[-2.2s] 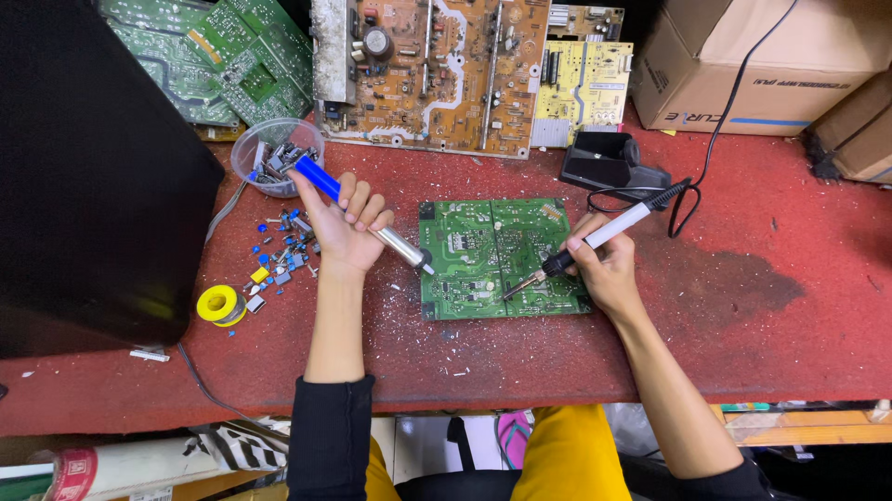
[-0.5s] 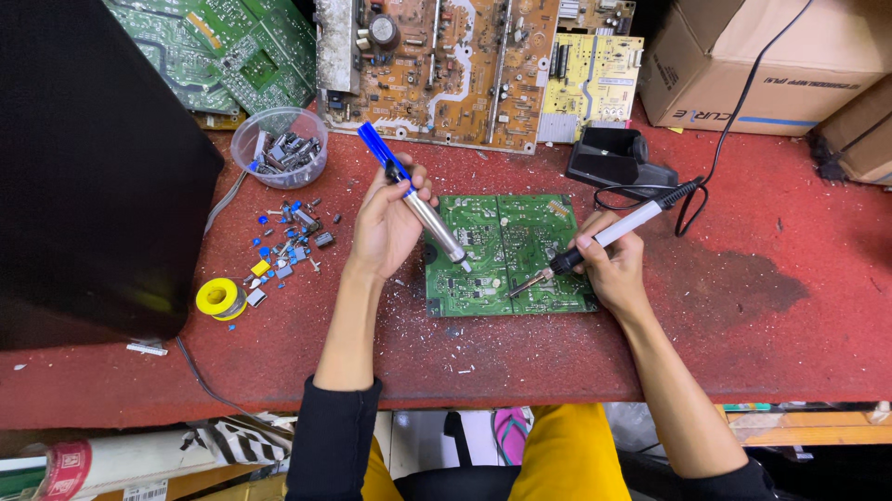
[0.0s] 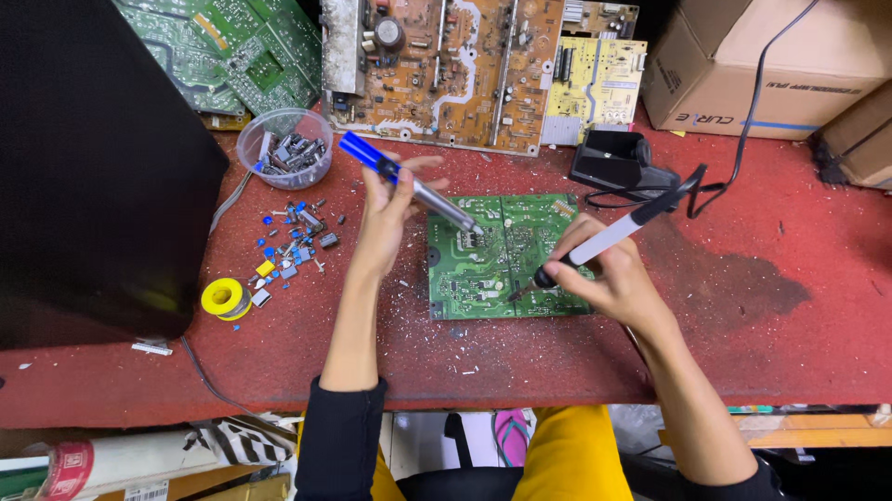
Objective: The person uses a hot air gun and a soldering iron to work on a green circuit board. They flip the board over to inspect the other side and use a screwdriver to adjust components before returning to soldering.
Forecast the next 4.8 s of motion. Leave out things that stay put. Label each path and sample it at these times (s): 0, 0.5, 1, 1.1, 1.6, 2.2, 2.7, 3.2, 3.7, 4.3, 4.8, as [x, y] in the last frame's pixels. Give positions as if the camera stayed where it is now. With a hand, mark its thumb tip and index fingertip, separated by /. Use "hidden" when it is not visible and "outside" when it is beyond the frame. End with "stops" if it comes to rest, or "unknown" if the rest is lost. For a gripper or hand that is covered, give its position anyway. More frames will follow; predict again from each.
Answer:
blue and silver desoldering pump: [411, 184] [383, 181] [383, 182] [384, 183] [384, 185] [385, 185] [386, 186] [397, 191] [390, 185] [389, 186] [421, 202]
white and black soldering iron: [596, 244] [567, 284] [590, 264] [600, 267] [610, 280] [560, 235] [569, 279] [624, 256] [642, 313] [633, 324] [634, 309]
left hand: [404, 170]/[402, 160] [369, 164]/[368, 156] [371, 164]/[369, 158] [372, 165]/[368, 159] [373, 164]/[369, 159] [373, 166]/[371, 159] [372, 165]/[371, 159] [388, 170]/[385, 163] [385, 168]/[382, 160] [381, 168]/[378, 159] [418, 187]/[418, 165]
right hand: [543, 265]/[552, 256] [534, 308]/[539, 280] [546, 290]/[567, 265] [556, 290]/[571, 267] [564, 299]/[573, 281] [525, 271]/[521, 240] [534, 306]/[532, 284] [580, 269]/[591, 253] [613, 307]/[625, 305] [600, 313]/[616, 313] [593, 302]/[608, 299]

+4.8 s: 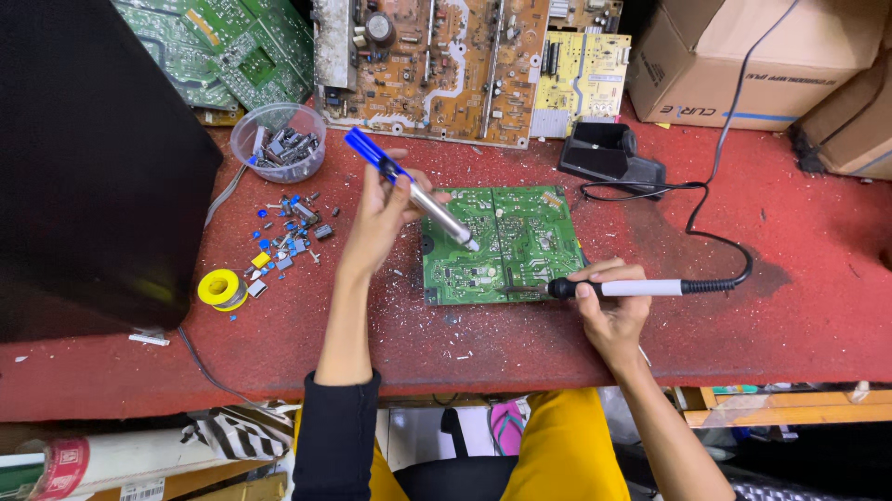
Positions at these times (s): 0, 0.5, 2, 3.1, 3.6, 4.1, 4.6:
blue and silver desoldering pump: [411, 189] [439, 203] [375, 187] [344, 191] stops
white and black soldering iron: [619, 288] [659, 274] [621, 278] [510, 215] [502, 216] [596, 230] [602, 243]
left hand: [407, 174]/[407, 153] [464, 212]/[456, 182] [372, 171]/[355, 163] [319, 177]/[317, 170] stops
right hand: [580, 282]/[594, 280] [646, 260]/[653, 262] [593, 273]/[603, 269] [490, 256]/[509, 234] [482, 259]/[494, 236] [567, 245]/[576, 226] [564, 259]/[574, 241]

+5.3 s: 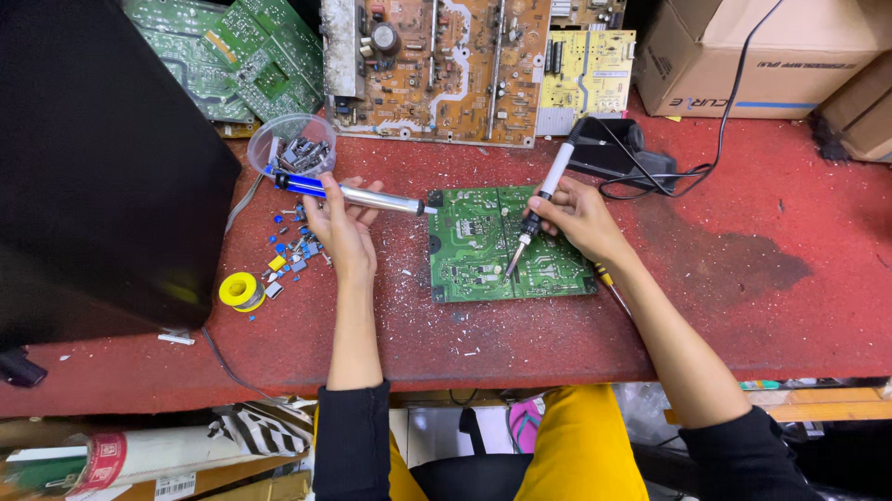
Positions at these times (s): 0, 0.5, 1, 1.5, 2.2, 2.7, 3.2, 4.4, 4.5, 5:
blue and silver desoldering pump: [353, 193] [359, 196] [450, 221] [455, 222] [463, 221] [479, 222] [471, 226] [482, 241] [483, 242] [495, 238]
white and black soldering iron: [545, 195] [526, 189] [677, 234] [683, 236] stops
left hand: [325, 179]/[328, 175] [328, 179]/[334, 173] [459, 221]/[453, 194] [470, 229]/[461, 200] [478, 229]/[469, 197] [500, 233]/[493, 214] [454, 209]/[479, 216] [492, 242]/[489, 201] [494, 241]/[491, 200] [510, 243]/[510, 215]
right hand: [529, 202]/[533, 197] [511, 199]/[516, 189] [660, 229]/[666, 222] [667, 230]/[674, 226] stops

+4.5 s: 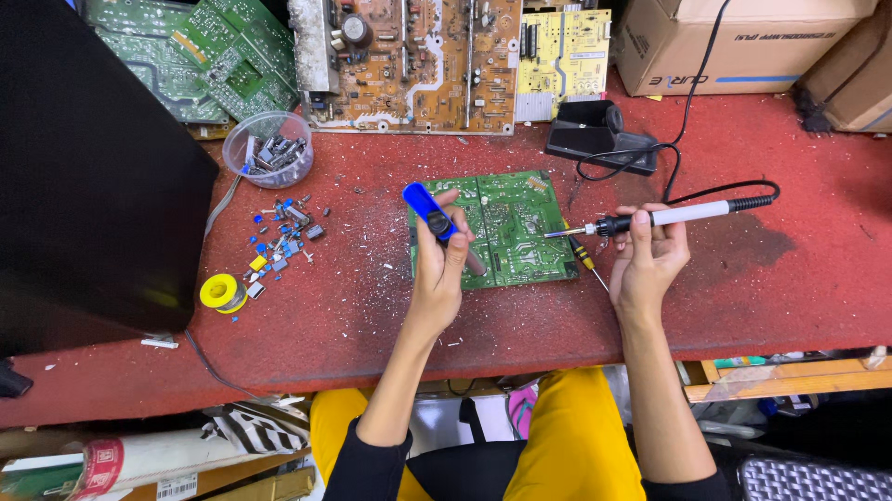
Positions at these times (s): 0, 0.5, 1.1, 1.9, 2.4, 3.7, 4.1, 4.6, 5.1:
blue and silver desoldering pump: [446, 231] [458, 226] [337, 188] [319, 202] [328, 205] [347, 190] stops
white and black soldering iron: [658, 217] [659, 217] [620, 229] [599, 259] [593, 282] [653, 107] stops
green and brown circuit board: [491, 230] [491, 230] [491, 230] [491, 230] [491, 230] [491, 230] [491, 230] [496, 208] [495, 202]
yellow and black handled screwdriver: [598, 277] [598, 277] [598, 277] [598, 277] [598, 277] [598, 277] [600, 277] [639, 261] [563, 275]
left hand: [459, 230]/[456, 189] [475, 231]/[477, 203] [322, 173]/[313, 166] [292, 189]/[290, 188] [297, 190]/[300, 187] [365, 205]/[354, 184] [409, 261]/[413, 227] [414, 235]/[416, 214] [414, 227]/[411, 221]
right hand: [641, 211]/[649, 206] [641, 211]/[649, 206] [603, 227]/[610, 218] [560, 257]/[576, 254] [567, 273]/[584, 272] [660, 118]/[690, 123] [598, 277]/[595, 243] [632, 257]/[632, 249] [596, 312]/[567, 272]

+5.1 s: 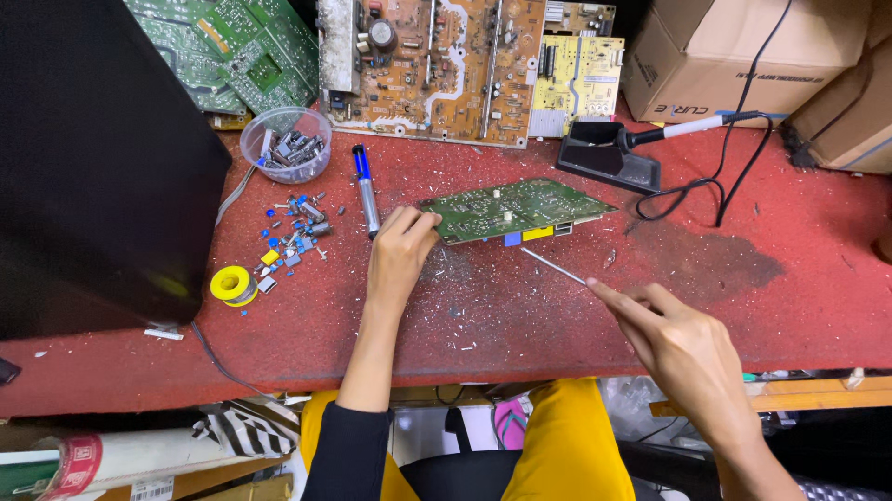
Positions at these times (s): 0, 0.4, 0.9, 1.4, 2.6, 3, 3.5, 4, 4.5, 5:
green and brown circuit board: [514, 212] [515, 212] [516, 208] [520, 215] [500, 265] stops
yellow and black handled screwdriver: [588, 284] [576, 269] [586, 261] [552, 277] [624, 273] [548, 285] [517, 279] [510, 285] [517, 280] [517, 280]
left hand: [438, 230]/[436, 225] [437, 229]/[435, 226] [437, 232]/[435, 227] [458, 234]/[452, 233] [428, 223]/[430, 229] [463, 282]/[440, 254] [519, 324]/[495, 302] [512, 323]/[491, 300] [513, 322]/[494, 308] [513, 320]/[494, 308]
right hand: [619, 321]/[593, 281] [601, 300]/[579, 264] [604, 293]/[586, 254] [579, 287]/[551, 284] [634, 310]/[637, 282] [562, 312]/[548, 291] [524, 296]/[510, 277] stops

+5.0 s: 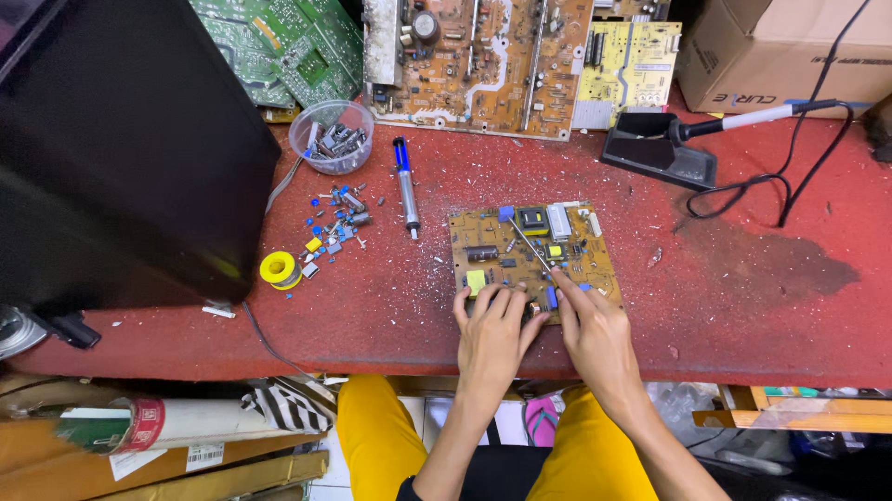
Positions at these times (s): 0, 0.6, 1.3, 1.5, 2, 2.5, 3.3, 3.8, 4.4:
green and brown circuit board: [532, 263] [532, 263] [533, 263] [533, 264] [525, 263] [524, 263] [534, 263] [532, 227] [531, 226]
yellow and black handled screwdriver: [552, 274] [553, 272] [551, 270] [552, 272] [597, 251] [554, 287] [543, 273] [554, 222] [541, 223]
left hand: [546, 315]/[527, 301] [545, 312]/[525, 304] [546, 313]/[526, 303] [546, 314]/[527, 304] [548, 320]/[525, 295] [548, 317]/[529, 306] [542, 316]/[530, 307] [535, 272]/[526, 248] [537, 268]/[522, 249]
right hand: [559, 295]/[545, 272] [560, 289]/[548, 268] [558, 292]/[546, 271] [557, 292]/[545, 271] [613, 292]/[611, 259] [560, 305]/[553, 285] [549, 295]/[536, 277] [556, 227]/[547, 215] [548, 237]/[541, 226]

